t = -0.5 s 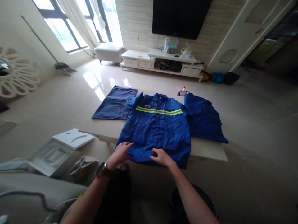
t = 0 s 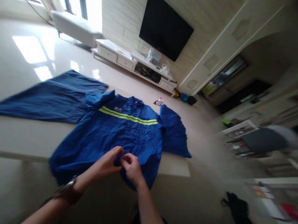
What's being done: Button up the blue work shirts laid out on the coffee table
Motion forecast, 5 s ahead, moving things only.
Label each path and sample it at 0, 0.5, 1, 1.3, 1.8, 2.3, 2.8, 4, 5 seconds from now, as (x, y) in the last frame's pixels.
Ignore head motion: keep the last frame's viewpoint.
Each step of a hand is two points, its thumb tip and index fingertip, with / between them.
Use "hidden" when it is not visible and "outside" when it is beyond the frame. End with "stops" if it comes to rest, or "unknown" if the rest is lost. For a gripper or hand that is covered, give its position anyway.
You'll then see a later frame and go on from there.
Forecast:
blue work shirt with yellow stripes: (122, 132) (111, 137) (130, 137) (133, 140) (137, 144) (139, 140) (132, 138) (124, 136) (126, 136)
left hand: (120, 165)/(123, 158) (124, 161)/(123, 158) (119, 167)/(122, 162) (120, 169)/(124, 162) (117, 162)/(124, 159) (117, 157)/(123, 154) (120, 157)/(123, 157) (124, 156)/(126, 156) (119, 158)/(124, 157)
right hand: (119, 160)/(119, 160) (125, 156)/(124, 156) (125, 156)/(123, 158) (125, 155)/(123, 157) (126, 156)/(124, 156) (124, 155)/(120, 159) (127, 154)/(123, 161) (131, 152)/(126, 156) (124, 156)/(122, 158)

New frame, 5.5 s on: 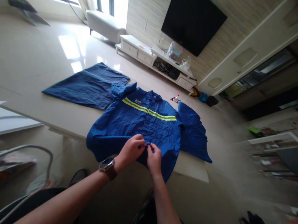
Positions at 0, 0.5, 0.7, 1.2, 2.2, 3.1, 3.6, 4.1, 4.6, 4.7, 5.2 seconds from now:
blue work shirt with yellow stripes: (142, 126) (141, 125) (144, 126) (147, 126) (147, 127) (146, 134) stops
left hand: (143, 144)/(145, 147) (144, 144)/(146, 146) (146, 146)/(146, 147) (146, 143)/(143, 142) (145, 144)/(142, 144) (135, 161)/(130, 162) (140, 159)/(139, 151) (137, 154)/(139, 153) (138, 157)/(142, 156) (137, 160)/(141, 159) (138, 161)/(143, 159)
right hand: (147, 145)/(145, 146) (149, 143)/(147, 144) (150, 143)/(148, 145) (150, 143)/(148, 147) (148, 146)/(147, 148) (158, 168)/(156, 169) unknown

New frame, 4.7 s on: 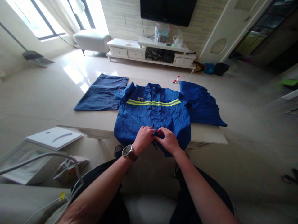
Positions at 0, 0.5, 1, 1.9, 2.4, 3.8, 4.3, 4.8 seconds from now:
left hand: (153, 136)/(156, 135) (154, 137)/(158, 135) (153, 135)/(158, 134) (152, 133)/(156, 131) (152, 133)/(156, 133) (151, 130)/(151, 130) (153, 133)/(155, 132) (154, 135)/(154, 139)
right hand: (154, 136)/(157, 134) (161, 137)/(159, 134) (162, 135)/(159, 134) (159, 133)/(157, 134) (159, 133)/(158, 133) (163, 130)/(170, 134) (158, 134)/(156, 133) (161, 132)/(158, 133)

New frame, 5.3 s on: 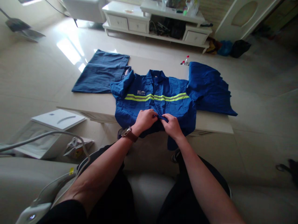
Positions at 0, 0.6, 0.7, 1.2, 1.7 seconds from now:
blue work shirt with yellow stripes: (156, 106) (156, 107) (155, 106) (152, 111) (153, 111)
left hand: (156, 117)/(158, 118) (153, 127)/(157, 125) (154, 129)/(156, 124) (152, 118)/(151, 116) (157, 119)/(159, 118)
right hand: (161, 119)/(159, 119) (169, 119)/(168, 118) (169, 119)/(169, 118) (165, 117)/(172, 118) (161, 120)/(160, 119)

